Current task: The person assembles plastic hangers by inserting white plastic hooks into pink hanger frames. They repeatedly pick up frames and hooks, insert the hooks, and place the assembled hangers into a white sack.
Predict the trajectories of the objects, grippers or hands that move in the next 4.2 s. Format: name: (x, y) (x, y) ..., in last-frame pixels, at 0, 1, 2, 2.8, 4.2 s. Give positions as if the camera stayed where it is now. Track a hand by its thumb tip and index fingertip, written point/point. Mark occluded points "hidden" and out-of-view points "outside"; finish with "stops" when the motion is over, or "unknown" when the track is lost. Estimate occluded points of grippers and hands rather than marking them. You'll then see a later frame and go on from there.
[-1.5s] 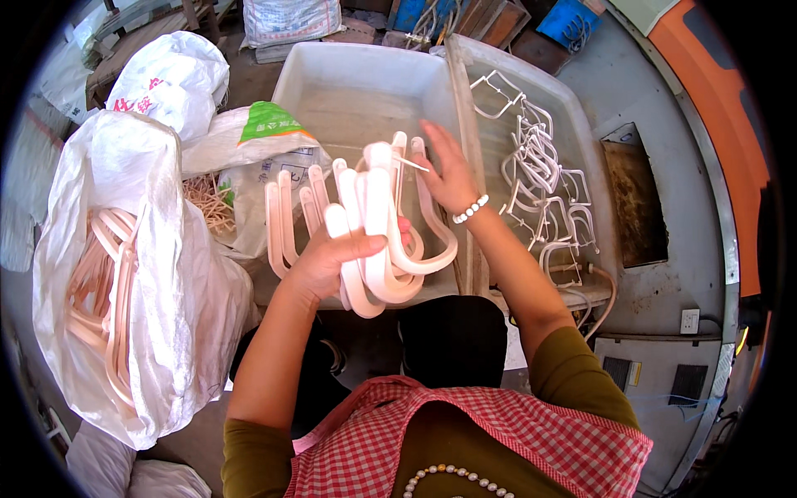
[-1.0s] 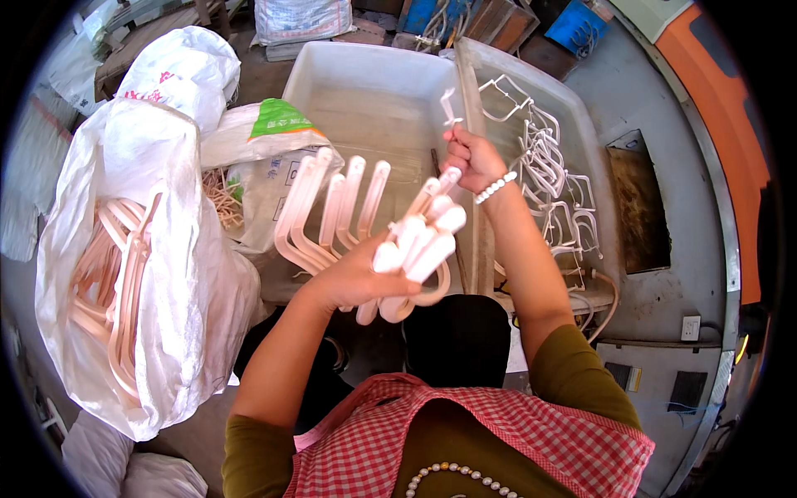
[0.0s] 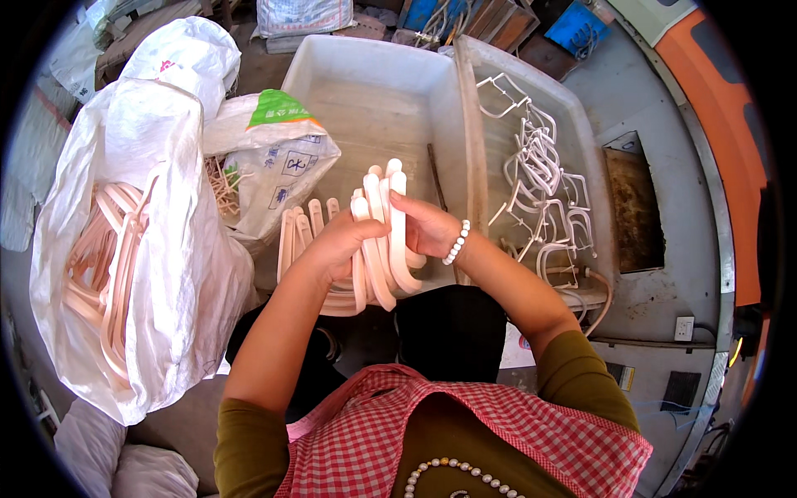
bundle of pink plastic frames: (367, 243) (352, 234) (390, 220) (378, 212) (399, 339)
left hand: (390, 222)/(394, 205) (332, 159)/(364, 188) (321, 189)/(416, 183) (372, 220)/(408, 199) (417, 359)/(379, 316)
right hand: (392, 188)/(363, 197) (447, 229)/(440, 206) (393, 224)/(378, 195) (381, 233)/(363, 213) (424, 377)/(411, 328)

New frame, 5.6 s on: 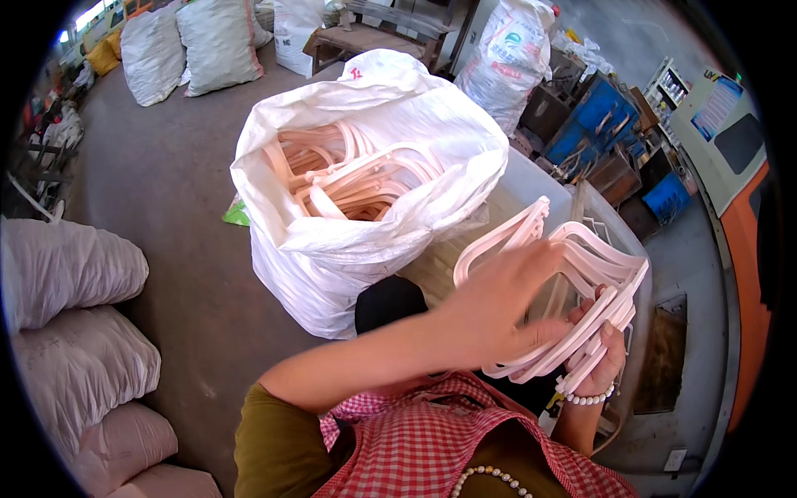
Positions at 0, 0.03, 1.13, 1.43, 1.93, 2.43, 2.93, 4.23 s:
bundle of pink plastic frames: (567, 296) (565, 294) (383, 53) (307, 114) (322, 125) (351, 134) (354, 154) (474, 162)
large white woven sack: (361, 193) (361, 193) (327, 186) (304, 159) stops
left hand: (562, 329)/(559, 244) (561, 342)/(564, 258) (224, 28)/(213, 37) (210, 5)/(203, 16) (235, 26)/(221, 36) (356, 93)/(342, 70) (372, 154)/(377, 112) (463, 300)/(469, 282)
right hand: (609, 325)/(597, 290) (610, 320)/(599, 285) (361, 78)/(358, 49) (306, 168)/(298, 151) (303, 197)/(297, 159) (363, 206)/(378, 204) (372, 251)/(378, 250) (514, 355)/(513, 356)

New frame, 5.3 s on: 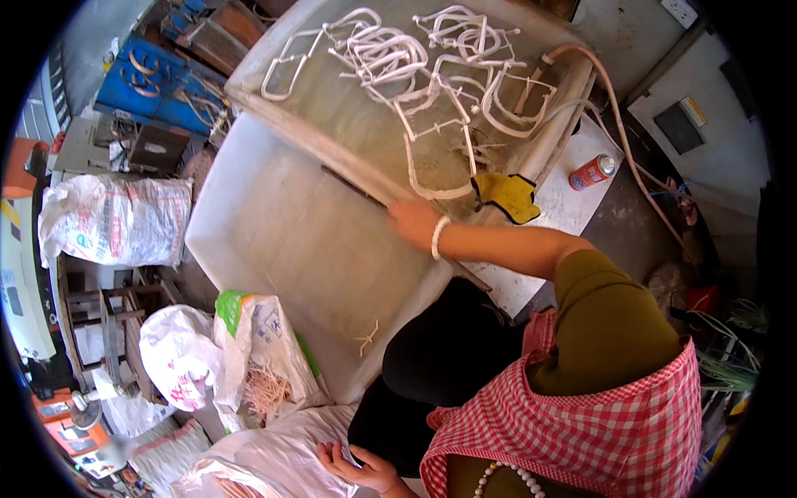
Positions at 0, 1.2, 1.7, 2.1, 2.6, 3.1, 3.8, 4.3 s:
long thin brown stick: (380, 203) (631, 194) (699, 65) hidden (446, 27) (419, 45) hidden hidden
large tangle of pink frames: (380, 55) (380, 55) (380, 55) (380, 55) (399, 35) (376, 34) (347, 6) outside
left hand: (352, 446)/(336, 445) (351, 444)/(341, 440) (352, 439)/(339, 436) (352, 439)/(336, 435) (344, 428)/(330, 422) (349, 449)/(338, 443) (336, 407)/(324, 404) (352, 379)/(342, 374)
right hand: (395, 221)/(392, 217) (496, 167)/(492, 158) (537, 83)/(533, 86) (504, 60)/(503, 62) (448, 76)/(458, 79) (426, 102)/(428, 108) (468, 68)/(467, 81) (563, 46)/(547, 53)

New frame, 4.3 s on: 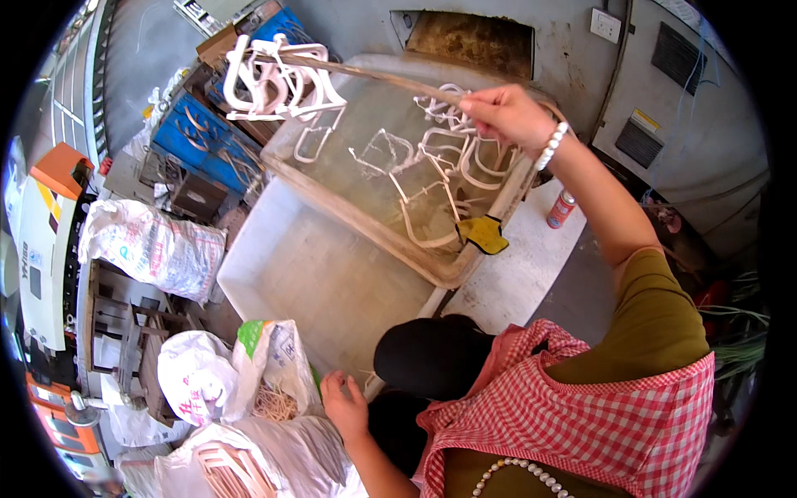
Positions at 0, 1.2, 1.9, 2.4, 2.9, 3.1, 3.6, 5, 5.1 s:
long thin brown stick: (380, 76) (506, 159) (450, 196) (416, 142) (419, 145) (441, 167) (419, 159) (362, 98) (362, 111)
large tangle of pink frames: (280, 81) (353, 324) stops
pink frames linked by sprues: (421, 197) (421, 197) (411, 194) (385, 160) (384, 150) (388, 162) (381, 160) (255, 127) (245, 152)
left hand: (349, 381)/(341, 376) (360, 382)/(351, 377) (365, 386)/(357, 381) stops
right hand: (461, 106)/(458, 113) (585, 156)/(583, 151) (496, 219)/(496, 224) (485, 188)/(482, 188) (488, 184)/(486, 187) (490, 191)/(491, 197) (447, 185)/(448, 193) (499, 118)/(485, 113) (518, 124)/(499, 116)

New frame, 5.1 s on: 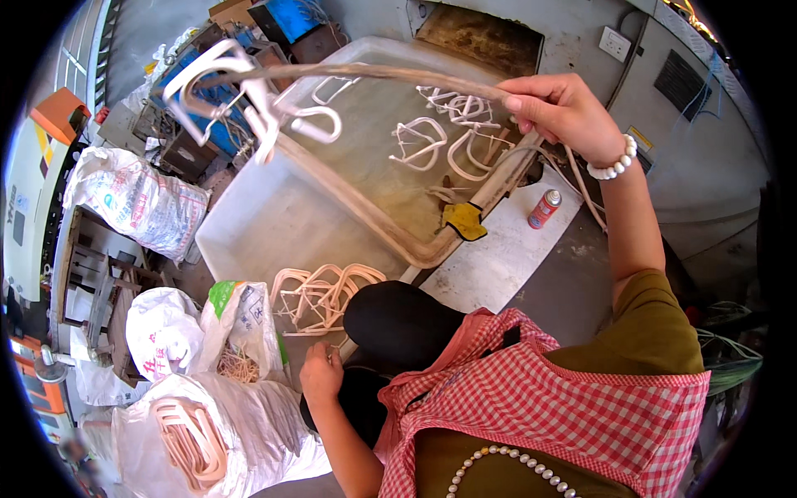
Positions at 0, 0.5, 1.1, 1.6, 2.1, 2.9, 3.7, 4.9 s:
long thin brown stick: (367, 71) (466, 233) (468, 147) (442, 153) (499, 114) (418, 143) (526, 164) (443, 155)
pink frames linked by sprues: (247, 102) (341, 258) stops
pink frame pair on sprue: (417, 143) (417, 143) (421, 141) (371, 148) (362, 145) stops
small tangle of pink frames: (458, 103) (458, 103) (458, 103) (458, 103) (467, 99) (387, 117) (363, 135) (363, 135)
pink frame pair on sprue: (478, 152) (478, 152) (478, 152) (478, 152) (478, 152) (478, 152) (479, 150) (398, 130)
right hand: (511, 103)/(494, 96) (578, 201)/(568, 185) (526, 154)/(527, 152) (514, 162)/(515, 163) (530, 113)/(531, 116) (441, 169)/(441, 170) (587, 181)/(592, 183) (478, 186)/(480, 184)

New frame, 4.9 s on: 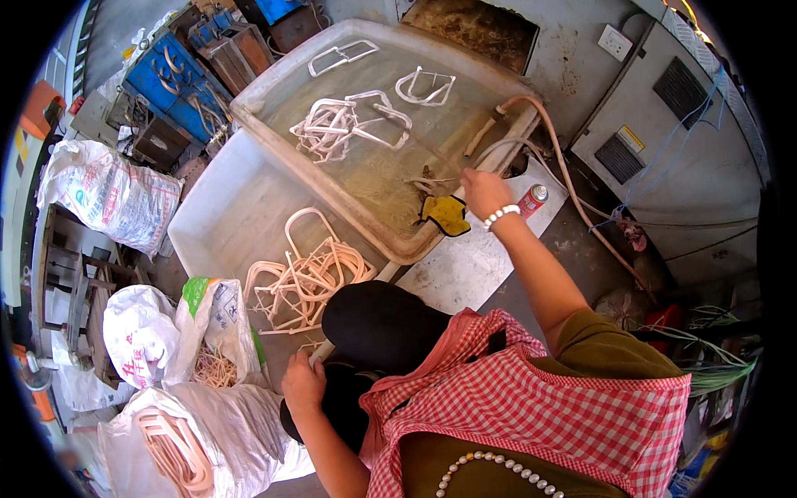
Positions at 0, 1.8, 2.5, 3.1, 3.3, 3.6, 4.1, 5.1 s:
long thin brown stick: (426, 147) (347, 108) (406, 119) (403, 131) (386, 136) (362, 142) (341, 122) (290, 233)
pink frame pair on sprue: (320, 137) (320, 137) (320, 137) (320, 137) (300, 124) (299, 124) (299, 122) hidden
small tangle of pink frames: (329, 124) (329, 124) (329, 124) (312, 114) (309, 112) (307, 112) (309, 108) hidden
pink frame pair on sprue: (380, 121) (337, 120) (337, 120) (337, 120) (322, 125) (316, 122) (316, 113) hidden
pink frame pair on sprue: (425, 87) (317, 94) (328, 104) (325, 106) (321, 105) (317, 103) (315, 98) hidden
left hand: (317, 360)/(308, 355) (319, 359)/(310, 354) (321, 358)/(312, 353) (321, 359)/(311, 354) (321, 359)/(312, 353) (321, 360)/(312, 353) (324, 359)/(315, 355) (257, 311)/(254, 312)
right hand: (462, 181)/(465, 179) (384, 135)/(384, 141) (479, 139)/(476, 138) (480, 139)/(473, 137) (459, 142)/(453, 139) (439, 150)/(438, 143) (384, 140)/(384, 141) (382, 261)/(373, 247)

